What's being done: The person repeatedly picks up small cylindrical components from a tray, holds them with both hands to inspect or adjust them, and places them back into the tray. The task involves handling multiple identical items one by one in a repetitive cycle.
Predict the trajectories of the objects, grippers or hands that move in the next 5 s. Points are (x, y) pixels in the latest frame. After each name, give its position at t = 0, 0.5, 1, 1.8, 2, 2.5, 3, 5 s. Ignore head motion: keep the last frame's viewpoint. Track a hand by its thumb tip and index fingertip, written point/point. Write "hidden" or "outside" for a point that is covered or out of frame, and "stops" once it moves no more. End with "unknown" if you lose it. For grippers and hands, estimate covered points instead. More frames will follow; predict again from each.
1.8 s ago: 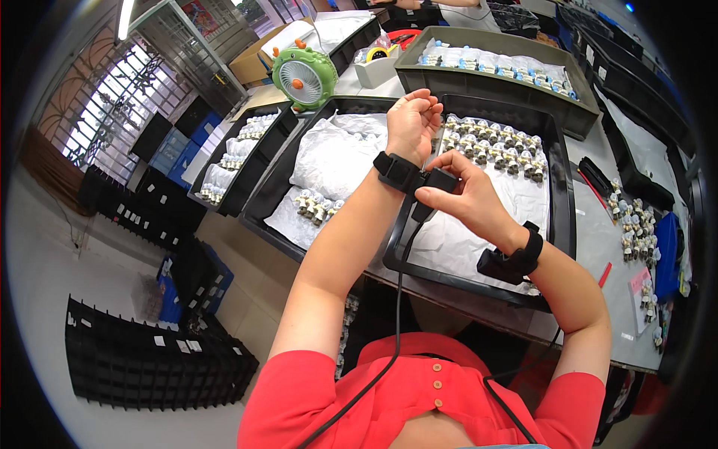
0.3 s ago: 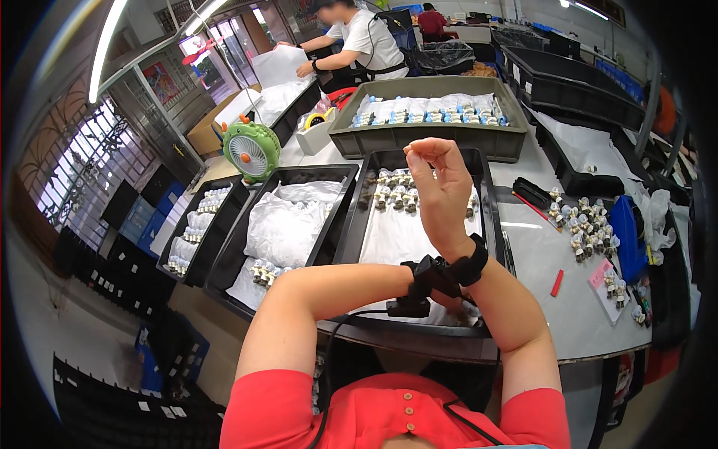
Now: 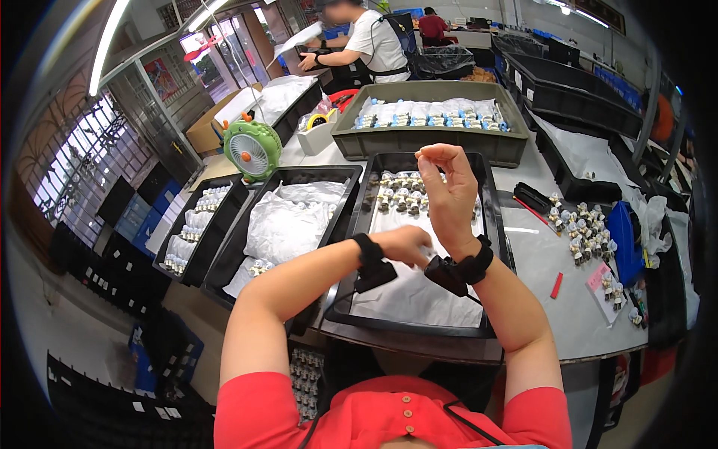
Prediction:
small blue-haired figurine: (427, 253) (365, 215) (370, 209) (374, 208) (374, 208) (373, 209) (374, 210) (361, 213)
left hand: (428, 264)/(434, 253) (373, 217)/(370, 203) (366, 216)/(367, 190) (366, 218)/(367, 186) (370, 221)/(367, 186) (367, 219)/(368, 190) (370, 221)/(369, 190) (354, 210)/(372, 193)
right hand: (421, 160)/(423, 152) (377, 212)/(376, 202) (382, 213)/(380, 198) (385, 210)/(384, 202) (386, 209)/(382, 203) (384, 206)/(377, 209) (387, 206)/(380, 209) (370, 227)/(366, 216)

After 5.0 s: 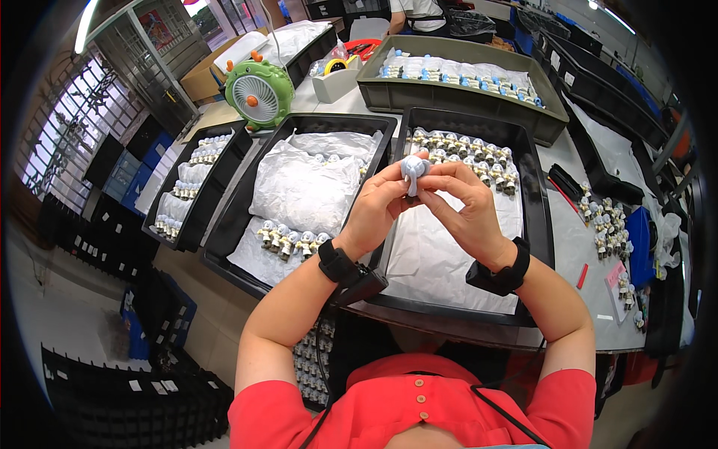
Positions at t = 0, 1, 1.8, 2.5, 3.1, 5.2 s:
left hand: (406, 173)/(422, 154) (404, 166)/(422, 154) (402, 164)/(426, 155) (409, 169)/(430, 160) (402, 164)/(427, 156) (263, 227)/(255, 214)
right hand: (424, 195)/(421, 182) (421, 197)/(417, 184) (420, 197)/(411, 190) (420, 198)/(412, 195) (424, 193)/(419, 187) (432, 191)/(426, 183)

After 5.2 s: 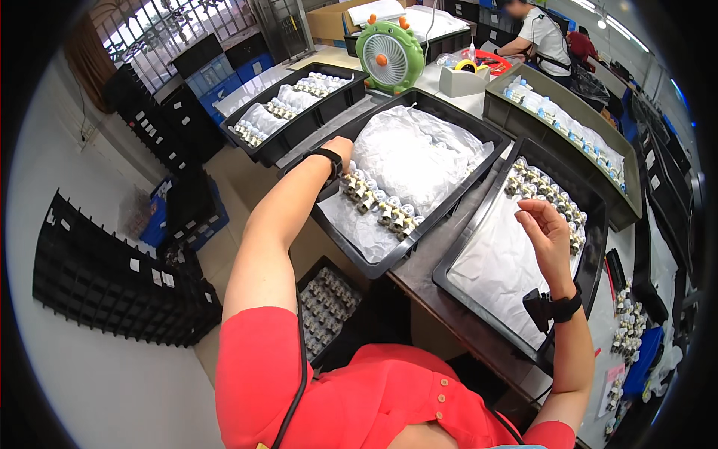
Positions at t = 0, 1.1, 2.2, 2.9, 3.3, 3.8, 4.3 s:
white tissue paper sheet: (413, 157) (384, 165) (364, 209) (354, 199) stops
small blue-haired figurine: (576, 241) (576, 241) (576, 241) (576, 241) (576, 241) (578, 227) (544, 203)
left hand: (345, 176)/(341, 161) (394, 221)/(396, 212) (355, 252)/(345, 229) (507, 246)/(519, 227) (525, 296)/(536, 283) (536, 289)/(542, 280) (532, 193)/(536, 207)
right hand: (522, 215)/(520, 205) (512, 219)/(509, 210) (513, 224)/(510, 215) (520, 223)/(521, 217) (538, 236)/(542, 223) (572, 247)/(580, 223) (544, 209)/(544, 186)

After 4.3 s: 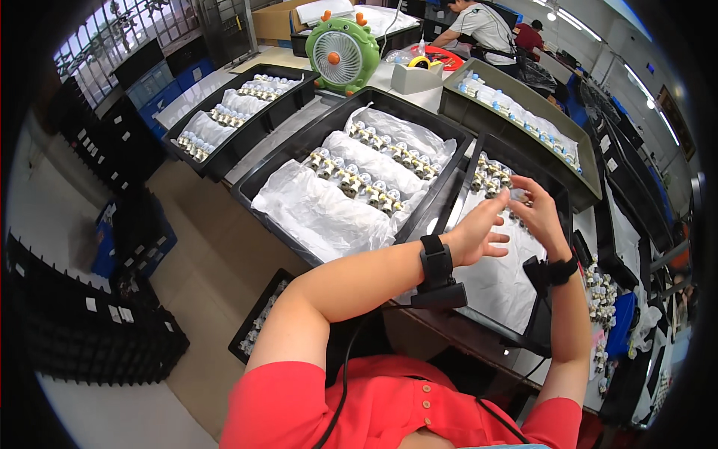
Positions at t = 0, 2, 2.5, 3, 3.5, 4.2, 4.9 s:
small blue-haired figurine: (517, 199) (503, 203) (520, 226) (506, 202) stops
left hand: (508, 191)/(508, 203) (497, 185)/(490, 193) (481, 191)/(473, 202) (503, 187)/(494, 196) (508, 204)/(501, 206) (489, 208)/(482, 200) (491, 197)/(486, 199)
right hand: (514, 203)/(513, 181) (660, 336)/(658, 340) (503, 206)/(492, 204) (507, 196)/(501, 193) (505, 203)/(501, 199) (478, 231)/(496, 180) (478, 231)/(497, 182)

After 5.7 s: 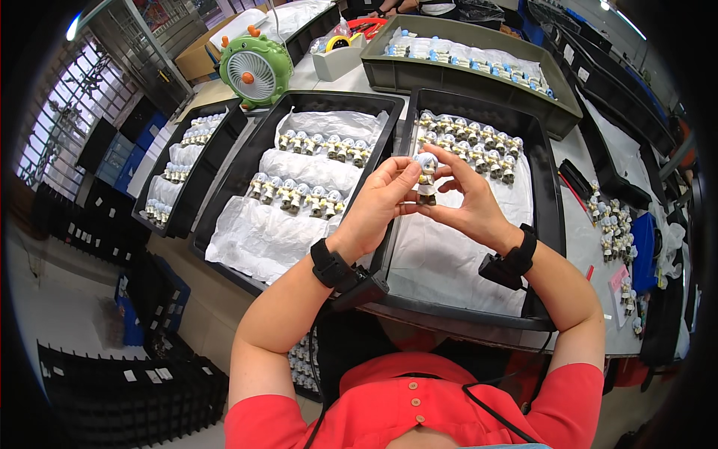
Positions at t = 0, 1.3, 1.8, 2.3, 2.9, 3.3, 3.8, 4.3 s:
small blue-haired figurine: (425, 178) (424, 187) (425, 184) (404, 168) (308, 270) (312, 270) (296, 267) (313, 279)
left hand: (414, 163)/(422, 167) (415, 172)/(441, 161) (411, 164)/(441, 161) (403, 146)/(411, 141) (315, 271)/(317, 259) (316, 276)/(320, 265) (302, 268)/(301, 259) (317, 275)/(318, 260)
right hand: (425, 208)/(426, 147) (425, 218)/(436, 137) (423, 216)/(440, 134) (432, 197)/(446, 123) (443, 175)/(443, 131) (441, 179)/(433, 153) (443, 179)/(434, 161) (440, 185)/(433, 172)

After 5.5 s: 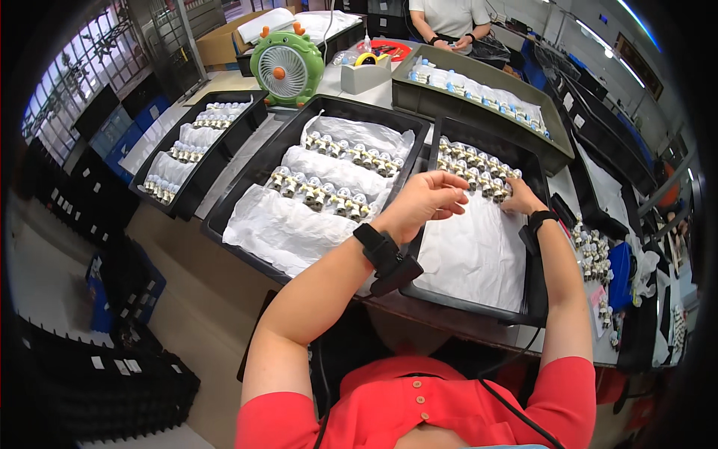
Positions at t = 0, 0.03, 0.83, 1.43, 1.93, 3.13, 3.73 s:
small blue-haired figurine: (510, 186) (510, 184) (459, 184) (459, 187) (458, 188) stops
left hand: (463, 191)/(466, 188) (463, 192)/(466, 188) (458, 194)/(454, 159) (455, 185)/(452, 163) (446, 183)/(448, 166) (459, 193)/(463, 186) (440, 170)/(463, 179)
right hand: (504, 206)/(507, 179) (504, 205)/(507, 177) (451, 213)/(470, 150) (449, 214)/(471, 153) (449, 216)/(470, 152) (445, 225)/(465, 162) (448, 223)/(463, 161)

